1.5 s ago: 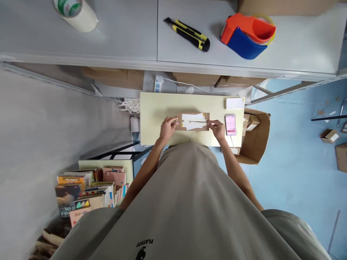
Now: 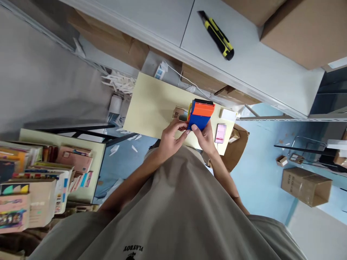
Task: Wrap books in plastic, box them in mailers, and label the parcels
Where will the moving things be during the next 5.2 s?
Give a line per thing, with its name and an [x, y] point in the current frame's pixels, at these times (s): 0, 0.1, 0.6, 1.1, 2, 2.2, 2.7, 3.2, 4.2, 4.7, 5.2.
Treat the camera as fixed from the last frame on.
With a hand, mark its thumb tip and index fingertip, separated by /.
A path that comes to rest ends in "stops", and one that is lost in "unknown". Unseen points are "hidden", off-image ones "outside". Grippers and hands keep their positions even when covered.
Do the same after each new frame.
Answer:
orange and blue tape dispenser: [201, 115] [194, 117] [178, 124] [168, 125] [172, 127] [169, 128] [170, 137] [175, 141] [197, 118] [193, 117] [188, 117]
left hand: [189, 130]/[188, 129] [184, 130]/[183, 128] [154, 124]/[159, 109] [129, 127]/[141, 119] [142, 118]/[147, 121] [127, 120]/[133, 124] [114, 138]/[121, 138] [116, 143]/[117, 140] [172, 111]/[169, 115] [177, 116]/[175, 115] [187, 123]/[190, 111]
right hand: [193, 125]/[193, 118] [187, 126]/[189, 120] [174, 137]/[183, 127] [165, 142]/[172, 125] [159, 141]/[177, 126] [160, 144]/[177, 133] [165, 152]/[182, 145] [171, 150]/[188, 146] [181, 115]/[200, 121] [177, 113]/[196, 120] [171, 115]/[190, 116]

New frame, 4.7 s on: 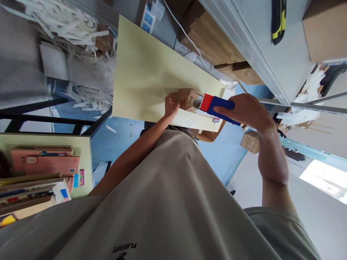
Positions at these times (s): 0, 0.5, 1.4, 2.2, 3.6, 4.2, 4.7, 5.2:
small cardboard mailer box: [194, 100] [199, 104] [204, 109] [200, 109] [242, 125] [242, 125] [206, 108] [203, 110]
orange and blue tape dispenser: [219, 108] [213, 108] [211, 109] [231, 119] [272, 92] [289, 52] [278, 65] [278, 65]
left hand: [183, 98]/[180, 96] [202, 109]/[204, 95] [190, 107]/[185, 94] [185, 100]/[183, 101] [271, 112]/[281, 95] [233, 96]/[231, 78] [198, 107]/[185, 101] [190, 105]/[186, 107]
right hand: [212, 107]/[226, 113] [205, 109]/[219, 108] [209, 111]/[215, 107] [232, 120]/[236, 123] [271, 105]/[273, 93] [286, 73]/[296, 55] [207, 107]/[211, 105] [213, 112]/[209, 108]

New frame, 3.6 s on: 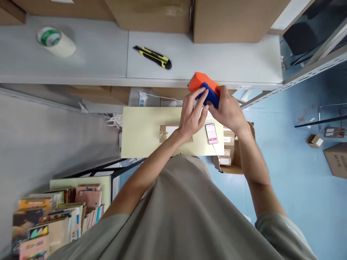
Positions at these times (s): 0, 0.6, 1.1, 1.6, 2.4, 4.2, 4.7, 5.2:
orange and blue tape dispenser: [205, 90] [192, 59] [198, 69] stops
white shipping label: hidden hidden hidden hidden hidden [200, 111] [197, 113] [191, 116]
left hand: [207, 107]/[208, 88] [175, 112]/[171, 102] [175, 134]/[165, 133] [165, 135]/[165, 137] [160, 136]/[159, 131] [199, 102]/[196, 106] unknown
right hand: [207, 100]/[213, 89] [197, 71]/[202, 54] [182, 131]/[194, 128] [192, 133]/[194, 131] [199, 134]/[199, 134] [208, 105]/[206, 111] [202, 106]/[205, 112] [203, 105]/[205, 112]

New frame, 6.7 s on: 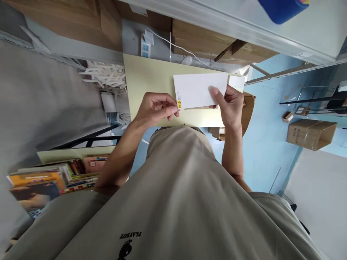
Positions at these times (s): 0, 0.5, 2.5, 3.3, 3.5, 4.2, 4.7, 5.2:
white shipping label: [200, 90] [177, 84] [191, 104] [218, 103] [215, 102] [208, 106] [203, 102] [198, 97]
left hand: [180, 108]/[176, 112] [156, 102]/[157, 108] [157, 82]/[151, 83] [209, 99]/[201, 103] [208, 98]/[198, 103] [205, 101]/[196, 108] [198, 99]/[190, 103] [193, 93]/[186, 99]
right hand: [212, 87]/[212, 99] [186, 79]/[194, 95] [198, 106]/[198, 111] [209, 113]/[207, 113] [227, 103]/[223, 105] [219, 104]/[215, 108] [210, 102]/[211, 106] [205, 96]/[208, 101]

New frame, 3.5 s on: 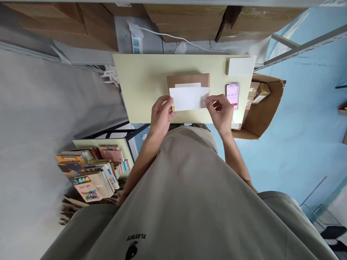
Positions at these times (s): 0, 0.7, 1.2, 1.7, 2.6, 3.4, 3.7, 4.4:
white shipping label: [189, 98] [185, 103] [186, 97] [185, 91] [186, 91] [187, 91] [188, 91] [187, 88]
left hand: [174, 95]/[170, 101] [173, 99]/[169, 107] [178, 94]/[172, 100] [176, 87]/[172, 95] [177, 88]/[175, 93] [177, 88]/[176, 92] [177, 88]/[176, 92] [178, 85]/[175, 90]
right hand: [204, 100]/[203, 102] [200, 100]/[201, 105] [196, 96]/[199, 101] [195, 89]/[199, 94] [200, 91]/[199, 94] [197, 90]/[197, 92] [194, 93]/[194, 91] unknown

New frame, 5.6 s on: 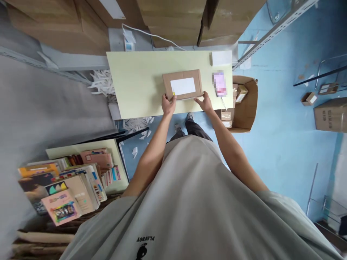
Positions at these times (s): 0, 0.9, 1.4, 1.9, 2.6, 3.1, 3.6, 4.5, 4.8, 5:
small cardboard mailer box: [183, 85] [234, 109] [272, 119] [275, 108] hidden hidden hidden hidden hidden hidden
small pink book: [62, 207] [62, 207] [62, 207] [62, 207] [62, 207] [62, 207] [62, 207] [60, 217] [37, 234] [16, 244]
right hand: [193, 96]/[202, 90] [249, 116]/[241, 112] [270, 130]/[265, 134] [264, 121]/[263, 126] [260, 89]/[252, 93] [154, 125]/[160, 123] [55, 198]/[79, 181] [47, 215]/[62, 199] [37, 223]/[54, 204] [7, 237]/[33, 213]

